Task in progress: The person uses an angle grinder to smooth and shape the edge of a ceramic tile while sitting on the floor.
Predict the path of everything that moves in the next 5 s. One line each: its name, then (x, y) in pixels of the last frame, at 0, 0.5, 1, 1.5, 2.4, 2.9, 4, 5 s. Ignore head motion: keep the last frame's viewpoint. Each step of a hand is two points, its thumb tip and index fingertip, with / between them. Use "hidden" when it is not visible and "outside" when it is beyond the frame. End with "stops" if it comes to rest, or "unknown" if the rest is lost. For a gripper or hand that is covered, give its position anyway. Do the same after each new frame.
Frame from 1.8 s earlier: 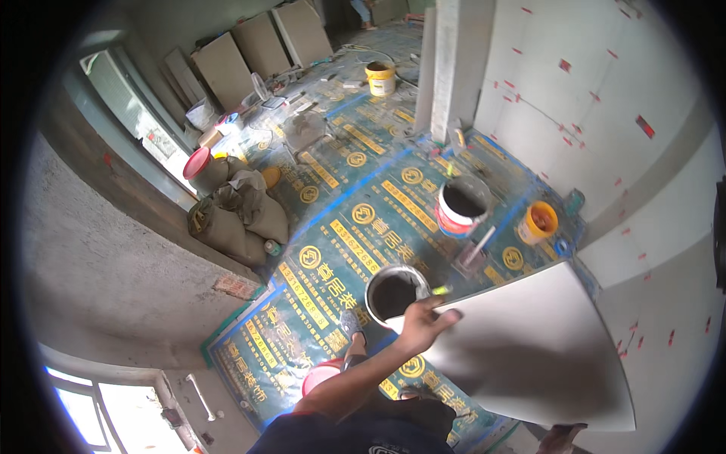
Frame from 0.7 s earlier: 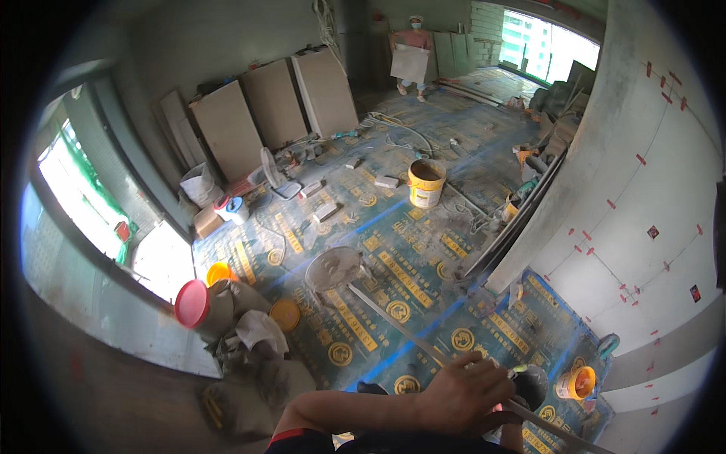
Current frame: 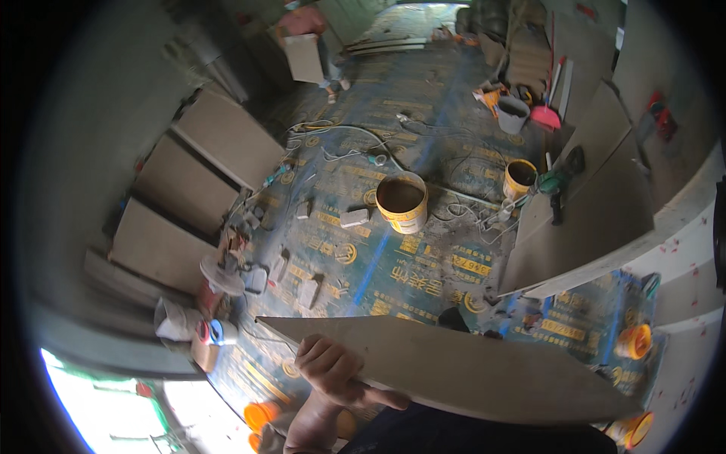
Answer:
large square beige ceramic tile: (454, 365) (409, 220) (403, 193) (398, 208) stops
green and silver angle grinder: (375, 160) (375, 160) (375, 160) (375, 160) (375, 160) (375, 160) (375, 165) (332, 179)
left hand: (408, 398)/(355, 364) (363, 152)/(337, 158) (400, 145)/(391, 150) (405, 176)/(399, 176) (298, 241)/(298, 244) (296, 187)/(290, 189) (369, 175)/(377, 165) (345, 174)/(355, 177)
right hand: (527, 327)/(514, 321) (464, 271)/(454, 267) (402, 267)/(397, 268) (410, 274)/(400, 280) (381, 299)/(379, 302) (348, 189)/(352, 194) (332, 178)/(335, 183) (329, 178)/(340, 185)

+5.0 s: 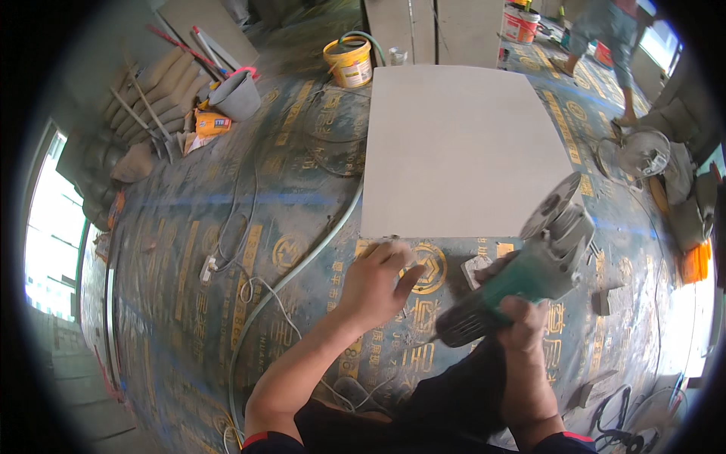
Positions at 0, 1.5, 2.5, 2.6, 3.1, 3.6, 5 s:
green and silver angle grinder: (524, 272) (483, 295) (393, 288) (398, 288) (385, 288) (431, 286) (546, 283)
left hand: (431, 289)/(424, 265) (413, 356)/(422, 340) (369, 204)/(376, 211) (367, 204)/(374, 211) (368, 204)/(374, 208) (367, 203)/(373, 206) (352, 192)/(364, 192)
right hand: (508, 305)/(505, 258) (467, 311)/(473, 287) (386, 320)/(418, 298) (390, 320)/(423, 300) (380, 323)/(411, 301) (414, 313)/(443, 301) (526, 293)/(538, 286)

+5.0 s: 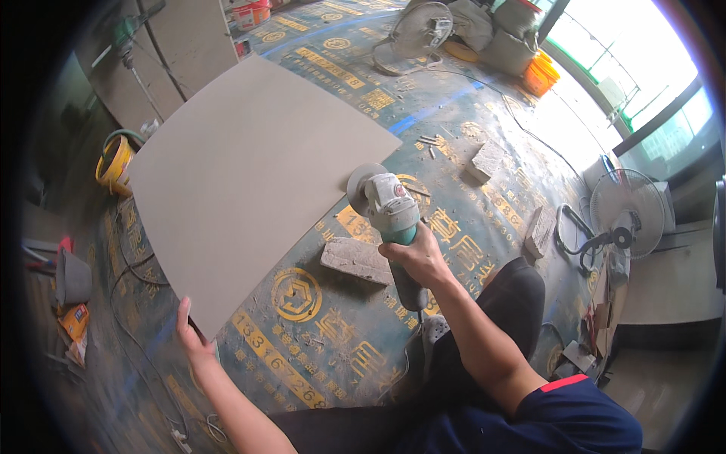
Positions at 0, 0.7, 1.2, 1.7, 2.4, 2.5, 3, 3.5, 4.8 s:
large square beige ceramic tile: (244, 176) (242, 170) (228, 162) (228, 161) (239, 164) (241, 162) (245, 160) (245, 163) (244, 145)
green and silver angle grinder: (395, 221) (386, 236) (507, 173) (426, 222) (388, 246) (386, 248) (374, 208) (360, 142) (351, 94)
left hand: (181, 299)/(191, 287) (194, 297)/(200, 294) (139, 254)/(144, 252) (161, 258)/(129, 259) (262, 253)/(258, 246) (263, 253)/(258, 246) (234, 214)/(214, 243) (247, 155)/(203, 160) (246, 166)/(202, 168)
right hand: (384, 246)/(392, 228) (381, 267)/(387, 241) (501, 179)/(486, 165) (429, 246)/(418, 218) (421, 258)/(392, 228) (420, 259)/(390, 228) (404, 219)/(379, 196) (389, 156)/(364, 138) (367, 109)/(354, 101)

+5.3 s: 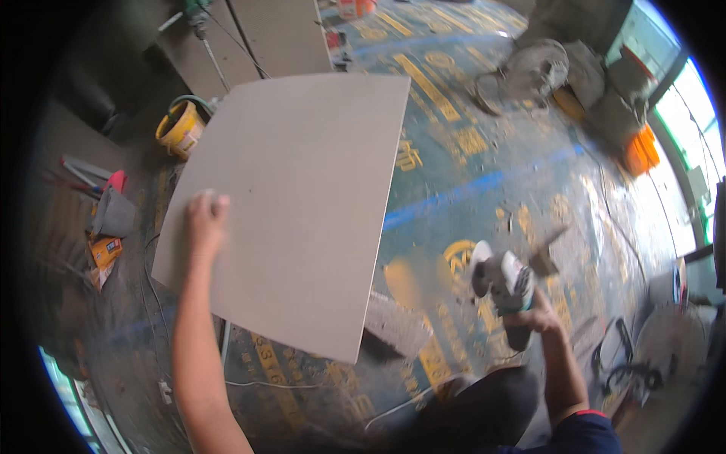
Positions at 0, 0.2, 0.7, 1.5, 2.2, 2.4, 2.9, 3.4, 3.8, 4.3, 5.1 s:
large square beige ceramic tile: (286, 199) (285, 191) (298, 195) (293, 198) (305, 214) (304, 228) (280, 255) (278, 254) (278, 256) stops
green and silver angle grinder: (510, 291) (536, 334) (544, 434) (424, 356) (367, 347) (350, 350) (321, 368) (310, 361) (308, 363) (319, 358) (323, 354)
left hand: (227, 200)/(210, 192) (171, 218)/(160, 224) (185, 231)/(201, 240) (256, 288)/(270, 289) (233, 300)/(241, 312) (238, 299)/(243, 315) (240, 306)/(247, 322) stops
right hand: (507, 319)/(503, 285) (525, 361)/(529, 333) outside/(530, 434) (406, 365)/(417, 339) (346, 364)/(354, 341) (327, 368)/(338, 347) (302, 384)/(313, 357) (295, 377)/(301, 350) (292, 379)/(297, 352) (302, 377)/(311, 348) (302, 373)/(310, 345)

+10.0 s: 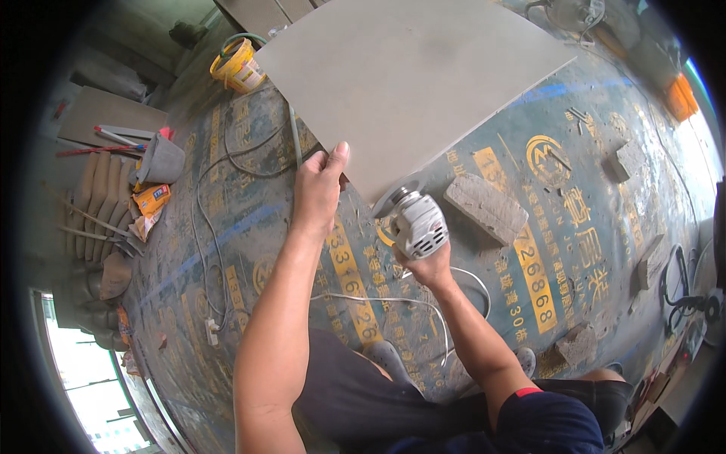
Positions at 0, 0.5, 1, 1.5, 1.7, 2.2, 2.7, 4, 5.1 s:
green and silver angle grinder: (419, 225) (416, 227) (421, 222) (416, 226) (415, 227) (421, 217) (407, 221) (407, 211) (420, 202)
left hand: (344, 142)/(353, 159) (342, 142)/(350, 164) (344, 143)/(351, 162) (342, 139)/(352, 157) (342, 141)/(350, 159) (336, 146)/(345, 152) (327, 145)/(340, 152) (321, 144)/(333, 141) (318, 144)/(329, 141)
right hand: (397, 248)/(407, 214) (394, 249)/(409, 210) (396, 248)/(407, 211) (396, 248)/(407, 216) (396, 248)/(407, 215) (396, 249)/(410, 209) (397, 244)/(415, 204) (399, 242)/(419, 204) (406, 233)/(424, 199)

